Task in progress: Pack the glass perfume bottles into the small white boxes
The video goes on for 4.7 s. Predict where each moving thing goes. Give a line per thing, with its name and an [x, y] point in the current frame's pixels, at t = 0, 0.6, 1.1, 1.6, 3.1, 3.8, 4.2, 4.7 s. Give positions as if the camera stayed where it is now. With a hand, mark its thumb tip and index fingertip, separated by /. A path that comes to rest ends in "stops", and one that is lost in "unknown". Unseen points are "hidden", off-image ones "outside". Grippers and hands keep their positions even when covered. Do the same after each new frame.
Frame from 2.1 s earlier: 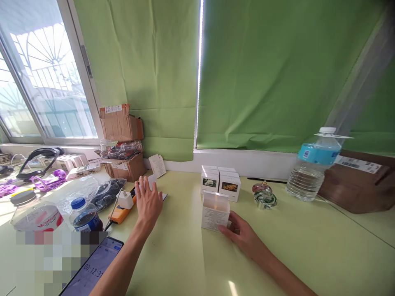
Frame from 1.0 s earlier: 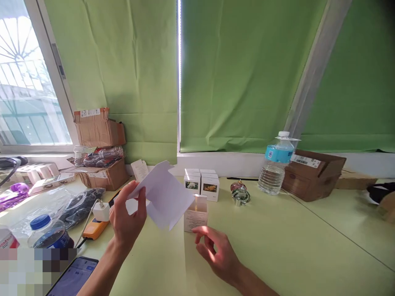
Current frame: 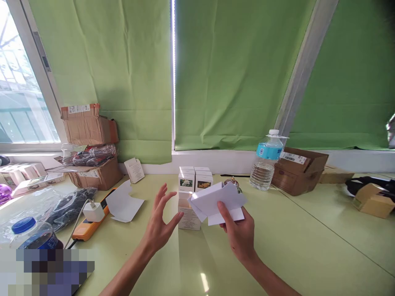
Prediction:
small white perfume box: [188, 214] [191, 221] [192, 223] [192, 224] [188, 213] [183, 208] stops
white cardboard box liner: [217, 203] [197, 190] [197, 195] [195, 199] [187, 202] [182, 198] stops
clear glass perfume bottle: [234, 192] [234, 192] [234, 192] [234, 192] [233, 194] [231, 200] [220, 215] [211, 224]
silver perfume cap: hidden hidden hidden hidden hidden [231, 208] [231, 225] [233, 232]
left hand: [179, 212]/[177, 195] [184, 216]/[183, 206] [182, 219]/[179, 206] [182, 221]/[182, 210] [186, 227]/[186, 218] [181, 221]/[180, 211] [181, 220]/[180, 209] [177, 216]/[170, 203]
right hand: [219, 204]/[222, 208] [202, 189]/[200, 188] [199, 195]/[197, 189] [200, 193]/[198, 180] [238, 190]/[237, 179] [237, 203]/[234, 195] [228, 223]/[223, 210] [232, 222]/[224, 210]

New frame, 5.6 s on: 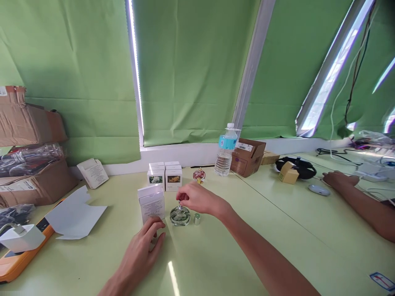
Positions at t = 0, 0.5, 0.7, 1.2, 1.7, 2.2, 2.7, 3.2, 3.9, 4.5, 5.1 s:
silver perfume cap: [197, 219] [197, 219] [197, 219] [197, 219] [197, 219] [197, 219] [197, 219] [197, 219] [182, 198] [180, 206] [180, 209]
left hand: [163, 235]/[166, 230] [163, 236]/[167, 230] [168, 233]/[169, 220] [181, 221]/[178, 213] [181, 222]/[178, 215] [180, 222]/[178, 215] [181, 222]/[178, 216] [182, 222]/[178, 217] [181, 223]/[178, 217] [180, 223]/[177, 214] [150, 206]/[147, 195]
right hand: [183, 203]/[179, 205] [184, 207]/[179, 210] [185, 206]/[179, 210] [184, 207]/[179, 210] [180, 210]/[183, 211] [178, 211]/[188, 213] [175, 214]/[188, 214] [190, 209]/[197, 209] [182, 199]/[181, 199] [182, 212]/[179, 210] [185, 219]/[177, 211]

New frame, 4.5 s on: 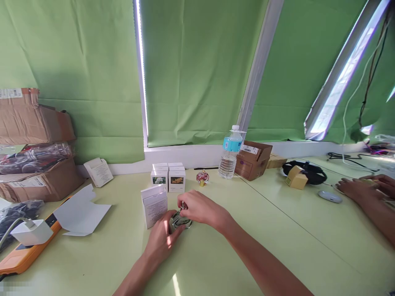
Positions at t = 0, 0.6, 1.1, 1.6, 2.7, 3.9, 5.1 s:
small white perfume box: [154, 205] [156, 206] [162, 208] stops
clear glass perfume bottle: [180, 221] [182, 219] [170, 198] [166, 203] [164, 210] [158, 209] hidden
silver perfume cap: [183, 207] [183, 210] [185, 192] [177, 198] hidden hidden hidden
left hand: [183, 225]/[179, 215] [153, 206]/[150, 195] [158, 211]/[162, 210] [161, 215]/[158, 207] [162, 218]/[163, 205] [158, 216]/[160, 202] [160, 206]/[161, 201]
right hand: [185, 214]/[182, 211] [188, 221]/[180, 213] [179, 204]/[175, 194] [176, 204]/[169, 199] [171, 209]/[165, 211] [157, 214]/[162, 219] [170, 204]/[166, 210]

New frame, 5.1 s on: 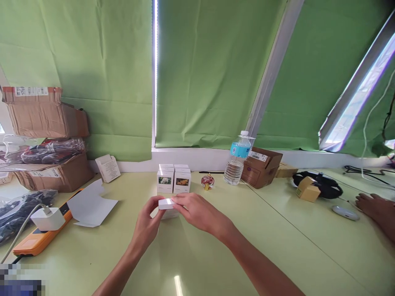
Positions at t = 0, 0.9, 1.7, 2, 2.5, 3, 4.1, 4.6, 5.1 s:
small white perfume box: [169, 209] [168, 205] [167, 208] [162, 192] [159, 186] [164, 184] stops
small white perfume box: [108, 168] [108, 168] [108, 168] [108, 168] [108, 168] [108, 168] [118, 164] [156, 212] [169, 205]
left hand: [166, 205]/[166, 201] [165, 209]/[166, 199] [147, 200]/[150, 206] [147, 199]/[150, 208] [146, 199]/[150, 208] [147, 196]/[148, 200] [123, 168]/[122, 170] [153, 220]/[155, 219] [96, 204]/[94, 199]
right hand: [176, 204]/[172, 210] [173, 206]/[172, 192] [178, 207]/[163, 194] [170, 192]/[159, 181] [161, 192]/[156, 180] [149, 235]/[155, 251] [151, 231]/[156, 245] [156, 228]/[161, 211] [172, 217]/[172, 207]

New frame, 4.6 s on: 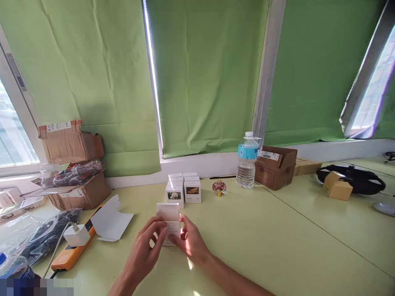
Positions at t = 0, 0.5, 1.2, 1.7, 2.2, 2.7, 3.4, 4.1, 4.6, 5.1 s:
small white perfume box: [169, 224] [180, 216] [181, 216] [181, 216] [181, 216] [181, 216] [181, 221] [181, 223] [180, 220] [181, 214]
white cardboard box liner: [112, 220] [115, 218] [120, 219] [134, 209] [175, 221] [182, 225] [183, 189] [176, 201] [177, 206] [180, 206]
left hand: [166, 231]/[168, 231] [115, 219]/[113, 214] [115, 222]/[110, 222] [113, 217]/[108, 204] [162, 254]/[173, 245] [172, 268]/[178, 245] [180, 213]/[180, 206] [176, 218]/[171, 206] [175, 219]/[168, 203] [180, 229]/[180, 220]
right hand: [170, 239]/[173, 222] [184, 228]/[185, 217] [202, 206]/[197, 204] [170, 274]/[167, 258] [181, 239]/[175, 227] [184, 222]/[185, 226] [187, 189]/[189, 188] [179, 204]/[183, 202] [184, 193]/[181, 190] [218, 176]/[220, 172]

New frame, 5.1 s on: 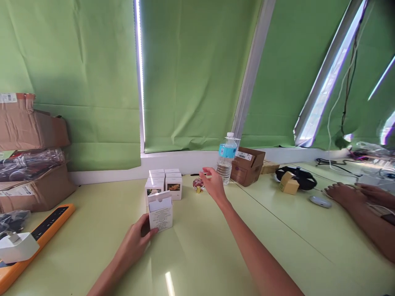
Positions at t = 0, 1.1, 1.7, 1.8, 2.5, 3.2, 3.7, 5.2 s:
pink glass perfume bottle: [198, 183] [193, 194] [174, 232] [172, 234] [172, 235] [173, 233] [171, 236] [170, 238]
gold perfume cap: [199, 190] hidden [181, 240] [178, 243] [174, 252] [172, 254] stops
left hand: [159, 228]/[159, 218] [159, 228]/[158, 218] [157, 227]/[154, 214] [156, 226]/[153, 212] [169, 241]/[167, 237] [168, 238]/[171, 232] stops
right hand: [201, 173]/[202, 169] [188, 201]/[194, 188] [170, 244]/[176, 217] [167, 248]/[174, 220] [182, 244]/[182, 245] [183, 224]/[179, 219] [175, 225]/[169, 221] [174, 226]/[169, 227]

